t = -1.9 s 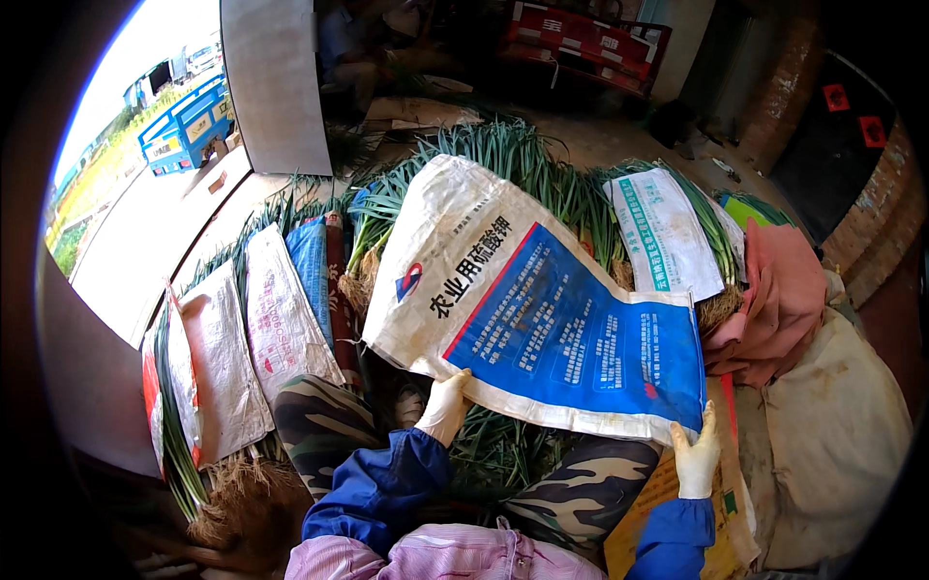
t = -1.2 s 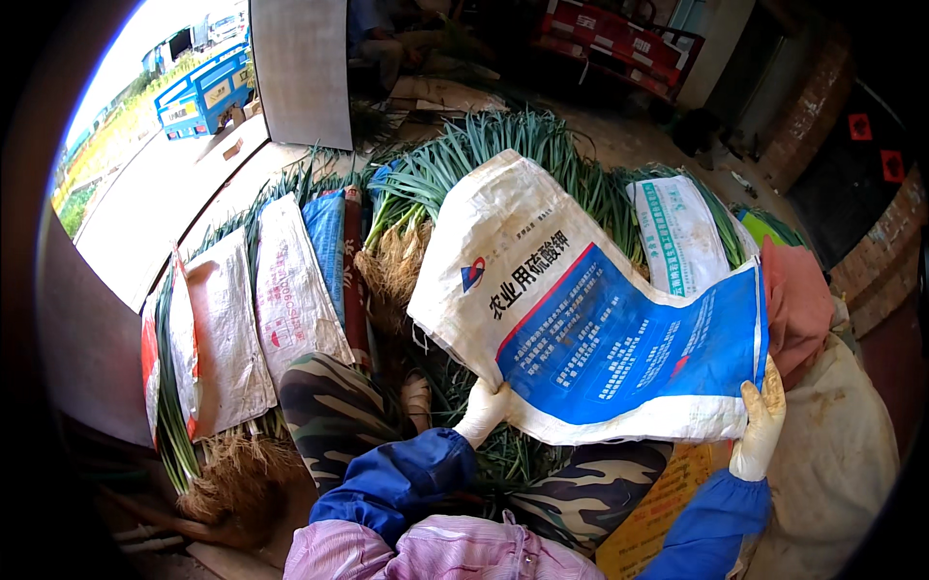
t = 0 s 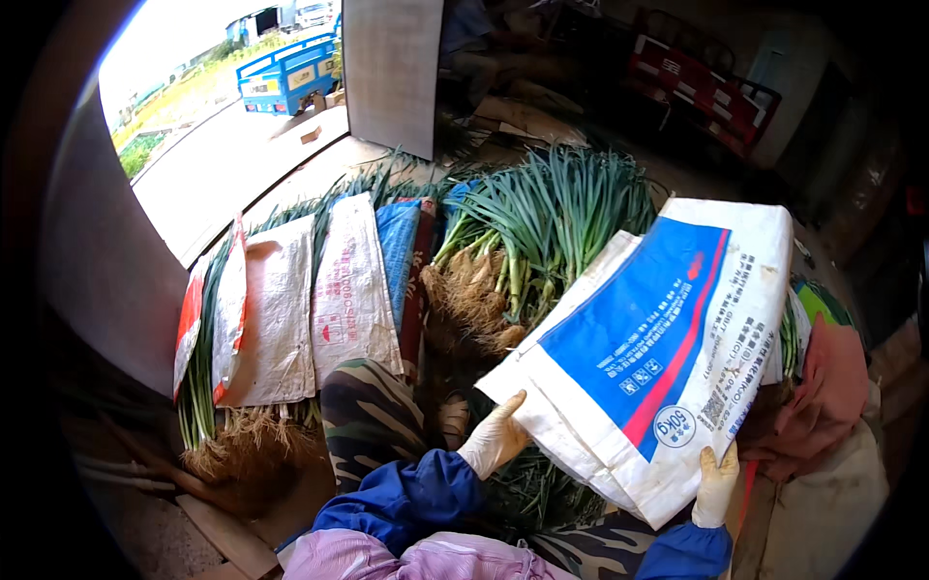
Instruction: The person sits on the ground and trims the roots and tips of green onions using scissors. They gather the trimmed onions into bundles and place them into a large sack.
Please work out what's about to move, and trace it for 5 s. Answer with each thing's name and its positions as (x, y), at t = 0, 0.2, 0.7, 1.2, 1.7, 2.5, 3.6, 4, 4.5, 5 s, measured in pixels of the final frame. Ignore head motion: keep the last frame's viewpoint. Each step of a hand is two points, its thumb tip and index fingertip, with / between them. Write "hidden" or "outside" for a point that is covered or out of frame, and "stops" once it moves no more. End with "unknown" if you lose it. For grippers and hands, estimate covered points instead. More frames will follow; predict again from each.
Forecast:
white and blue woven sack: (660, 355) (603, 357) (825, 174) (786, 242) (786, 242) hidden hidden hidden hidden hidden
red-handled scissors: hidden hidden (675, 301) (675, 301) (677, 291) (685, 338) (703, 347) stops
left hand: (535, 400)/(552, 397) (484, 424)/(479, 404) (691, 150)/(650, 138) (538, 463)/(545, 456) (542, 462)/(547, 459) (546, 460)/(551, 456) (545, 460)/(552, 454) (543, 453)/(550, 448) (548, 440)/(554, 434) (556, 345)/(553, 326)
right hand: (703, 450)/(715, 428) (654, 497)/(657, 475) (858, 239)/(851, 235) (649, 369)/(648, 363) (646, 317)/(652, 303) (673, 375)/(680, 363) (685, 368)/(695, 360) (687, 359)/(692, 360) (619, 353)/(629, 341) (601, 335)/(633, 318)

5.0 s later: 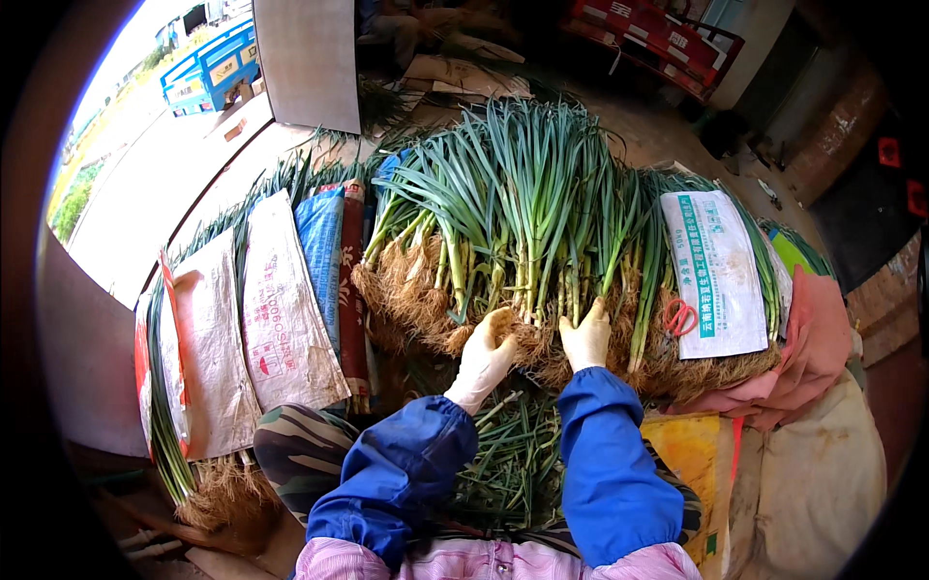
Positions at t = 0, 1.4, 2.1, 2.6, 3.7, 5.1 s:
large bunch of green onions: (559, 246) (634, 234) (609, 254) (582, 307) stops
small bunch of green onions: hidden hidden (510, 269) (478, 251) (489, 306) (502, 334)
thick green onion: hidden hidden hidden hidden (522, 294) (603, 287)
left hand: (514, 338)/(509, 315) (624, 267)/(607, 243) (508, 362)/(488, 336) (470, 345)/(480, 331) (500, 403)/(505, 396) (490, 436)/(495, 419)
right hand: (565, 317)/(601, 295) (657, 270)/(654, 261) (605, 347)/(622, 333) (590, 344)/(593, 330) (515, 388)/(515, 376) (520, 484)/(526, 481)

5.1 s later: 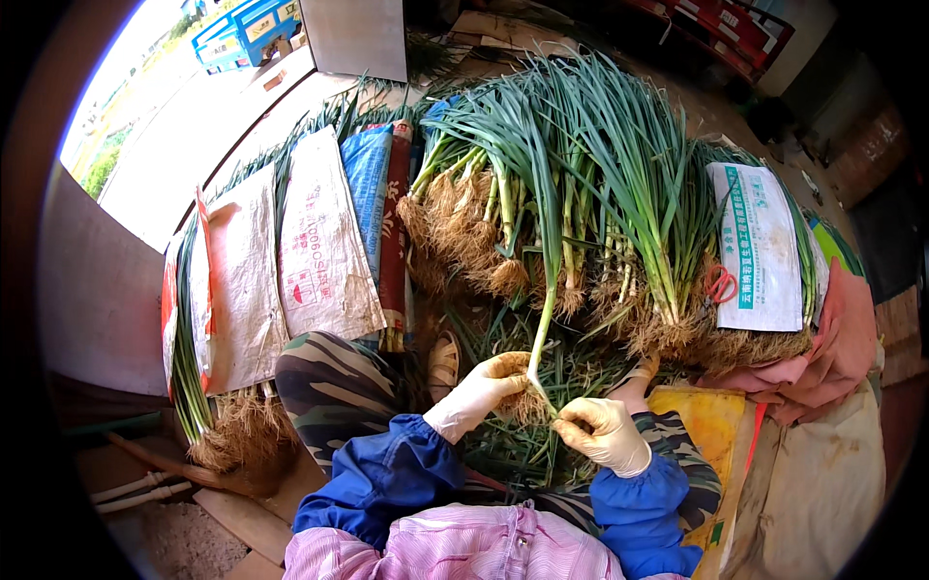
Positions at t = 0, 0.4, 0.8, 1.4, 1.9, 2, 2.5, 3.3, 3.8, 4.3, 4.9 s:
small bunch of green onions: (550, 268) (557, 264) (561, 277) (544, 263) (554, 264) (550, 259) (539, 239) (554, 273) (542, 268) stops
thick green onion: (649, 239) (649, 239) (649, 239) (649, 239) (649, 239) (649, 239) (646, 240) (584, 277) (567, 271) stops
left hand: (527, 376)/(534, 360) (533, 383)/(530, 368) (529, 403)/(528, 381) (530, 380)/(530, 364) (547, 374)/(550, 375) (545, 370)/(547, 378) (544, 344)/(540, 343) (538, 366)/(548, 360) (508, 358)/(520, 338) (501, 361)/(515, 346) (508, 368)/(527, 354)
right hand: (556, 427)/(562, 424) (571, 376)/(577, 349) (553, 313)/(559, 312) (591, 430)/(601, 414) (546, 392)/(545, 387) (542, 396)/(550, 395) (667, 323)/(684, 308) (605, 344)/(616, 323) (610, 440)/(605, 438) (537, 395)/(539, 389) (535, 355)/(539, 341)

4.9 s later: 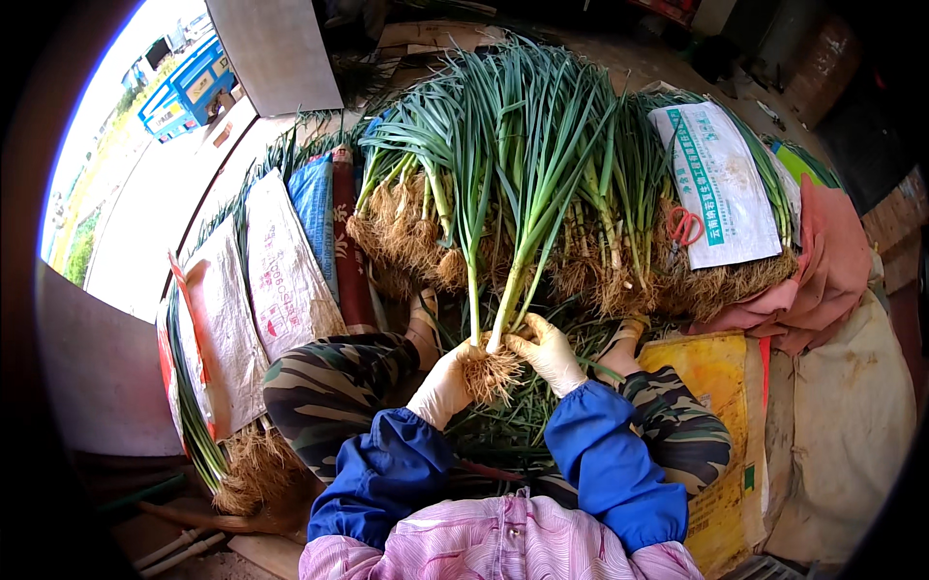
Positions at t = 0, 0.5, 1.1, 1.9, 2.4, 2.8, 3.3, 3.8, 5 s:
small bunch of green onions: (498, 249) (513, 261) (513, 264) (512, 266) (516, 258) (464, 130) (475, 212) (485, 235) (485, 242)
thick green onion: (524, 249) (535, 256) (530, 262) (530, 264) (530, 256) (484, 124) (490, 211) (486, 233) (486, 242)
left hand: (481, 353)/(499, 337) (522, 364)/(514, 328) (526, 373)/(534, 354) (526, 374)/(524, 349) (523, 363)/(527, 343) (465, 252)/(483, 209) (512, 298)/(520, 296) (518, 343)/(520, 333) (514, 339)/(517, 334)
right hand: (507, 336)/(510, 323) (606, 385)/(612, 365) (536, 325)/(536, 305) (522, 326)/(523, 318) (567, 411)/(574, 395) (631, 266)/(639, 260) (603, 235)/(615, 220) (512, 304)/(530, 279) (528, 353)/(521, 318)

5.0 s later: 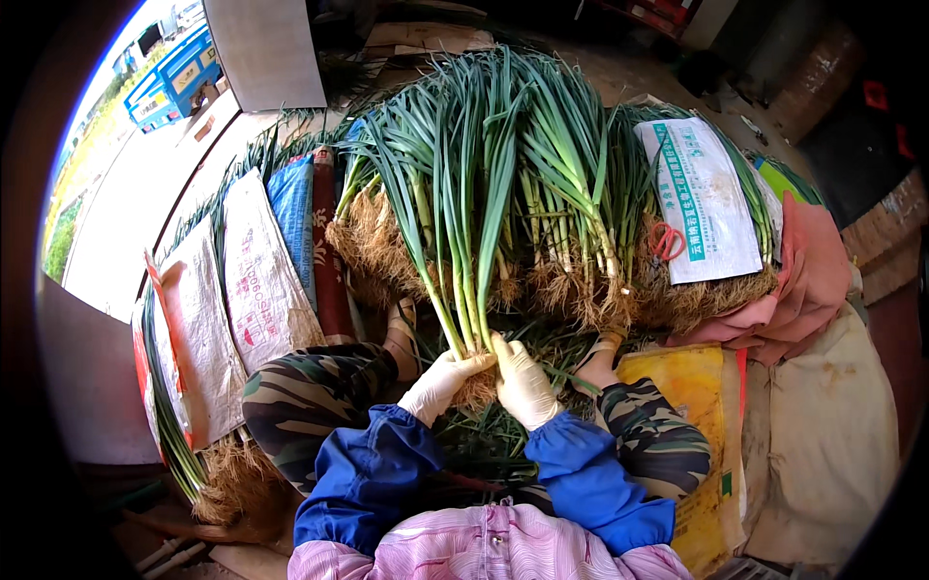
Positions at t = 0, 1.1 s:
thick green onion: (592, 210) (551, 227)
right hand: (503, 367)/(497, 332) (566, 291)/(538, 287)

